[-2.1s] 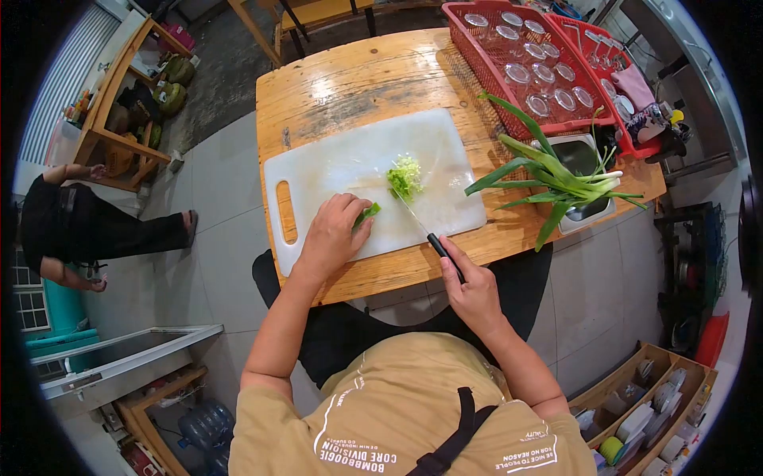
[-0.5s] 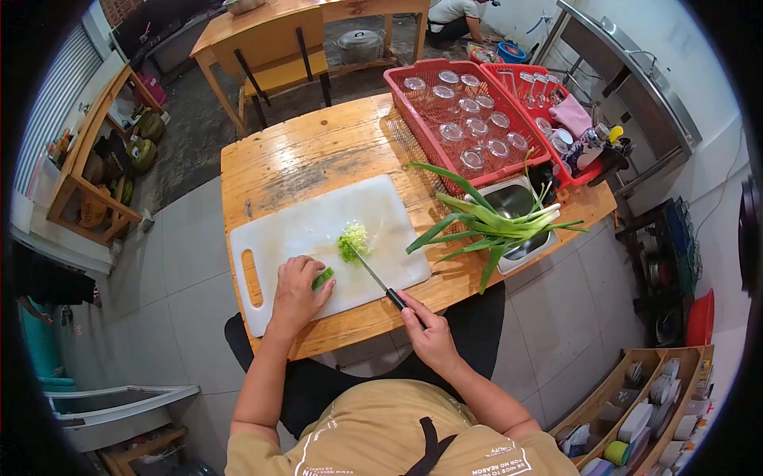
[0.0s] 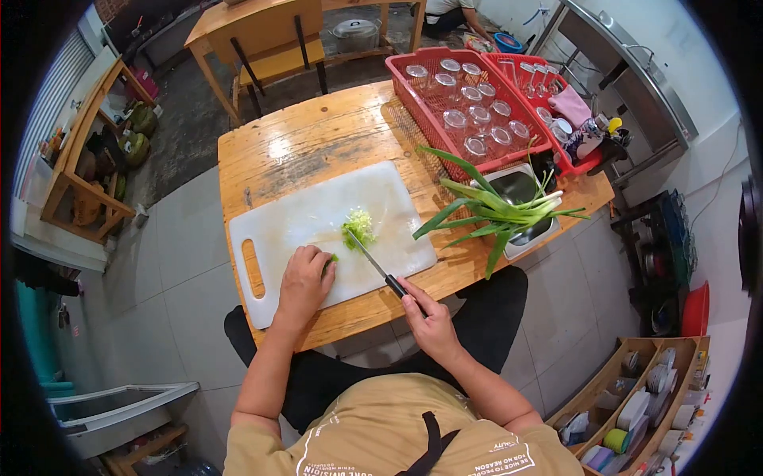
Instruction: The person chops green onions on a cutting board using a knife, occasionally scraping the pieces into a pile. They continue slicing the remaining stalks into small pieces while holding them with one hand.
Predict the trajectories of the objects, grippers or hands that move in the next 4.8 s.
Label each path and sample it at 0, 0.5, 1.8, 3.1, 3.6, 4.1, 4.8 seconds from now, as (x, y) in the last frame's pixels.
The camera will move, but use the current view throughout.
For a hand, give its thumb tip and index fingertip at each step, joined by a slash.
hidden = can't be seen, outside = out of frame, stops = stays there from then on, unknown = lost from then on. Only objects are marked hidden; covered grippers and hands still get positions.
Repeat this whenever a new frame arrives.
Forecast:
black-handled knife: (386, 277) (390, 276) (381, 290) (368, 288) stops
right hand: (403, 297)/(400, 278) (407, 296)/(403, 277) (396, 311)/(392, 286) (379, 312)/(373, 282) stops

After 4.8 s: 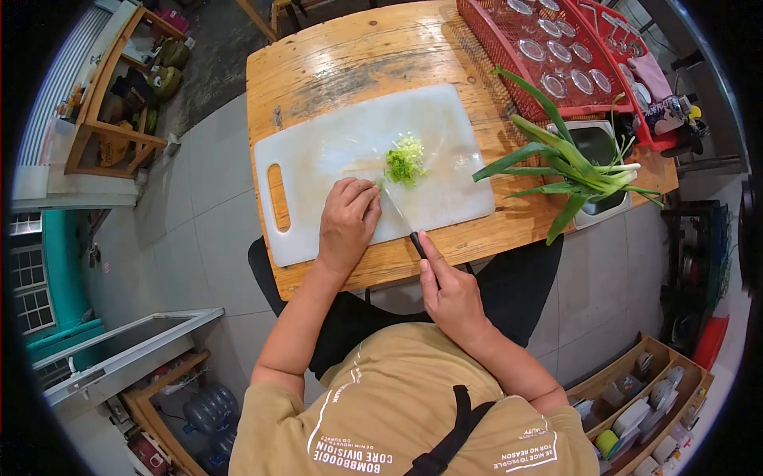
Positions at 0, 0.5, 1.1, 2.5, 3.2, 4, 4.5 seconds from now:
short green onion piece: (374, 188) (369, 199) (367, 201) (362, 205) stops

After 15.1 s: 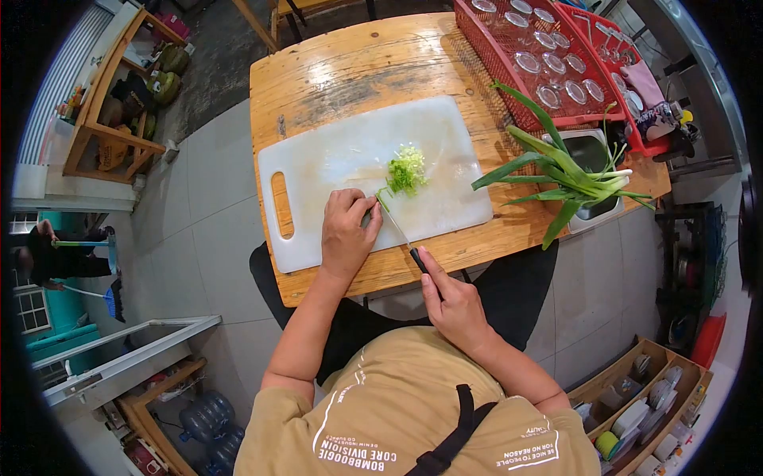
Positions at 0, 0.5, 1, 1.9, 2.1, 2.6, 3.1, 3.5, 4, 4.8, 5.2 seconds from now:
black-handled knife: (411, 248) (407, 247) (410, 247) (409, 247) (418, 236) (431, 239) (434, 243) (446, 246) (438, 245) (431, 217) (444, 221)
short green onion piece: (367, 215) (367, 216) (365, 217) (364, 217) (365, 215) (366, 210) (366, 204) (367, 199) (371, 199) (377, 199) (378, 200)
left hand: (377, 204)/(373, 199) (376, 206)/(373, 202) (374, 205)/(371, 199) (374, 206)/(371, 201) (373, 203)/(370, 199) (379, 208)/(391, 192) (376, 198)/(395, 182) (377, 186)/(388, 171) (380, 192)/(380, 177) (376, 183)/(374, 174) (390, 187)/(393, 173)
right hand: (421, 277)/(421, 242) (417, 277)/(417, 240) (420, 277)/(421, 241) (419, 276)/(418, 242) (424, 267)/(424, 232) (437, 272)/(436, 238) (442, 275)/(442, 242) (455, 276)/(460, 244) (450, 276)/(453, 243) (447, 239)/(443, 219) (461, 243)/(452, 225)

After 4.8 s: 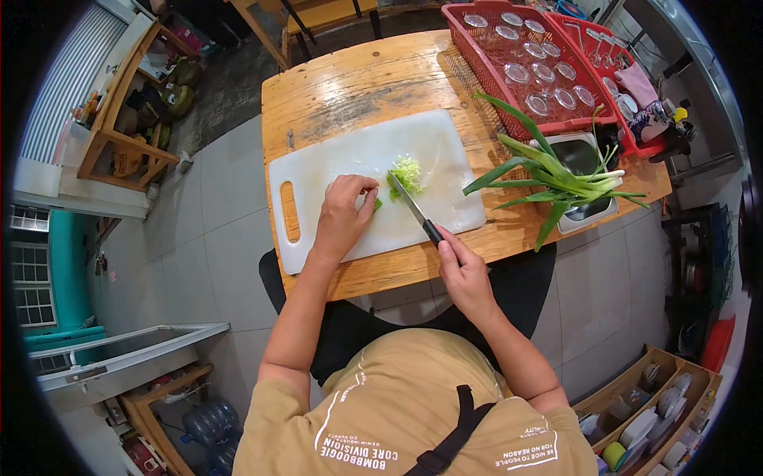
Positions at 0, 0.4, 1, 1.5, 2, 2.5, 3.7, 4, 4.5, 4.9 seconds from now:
black-handled knife: (426, 221) (438, 224) (431, 244) (420, 250) (413, 252) (409, 251) (414, 246) (408, 252) stops
short green onion piece: (376, 205) (376, 206) (367, 212) (370, 213) (370, 220) (370, 221) (376, 209) (375, 210) (373, 210) (368, 222)
left hand: (374, 190)/(373, 182) (387, 194)/(389, 180) (372, 215)/(366, 200) (376, 212)/(372, 201) stops
right hand: (440, 241)/(437, 223) (453, 245)/(446, 228) (446, 267)/(444, 249) (434, 272)/(431, 243) (425, 279)/(420, 245) (418, 281)/(416, 243) (419, 277)/(420, 238) (419, 280)/(415, 245) stops

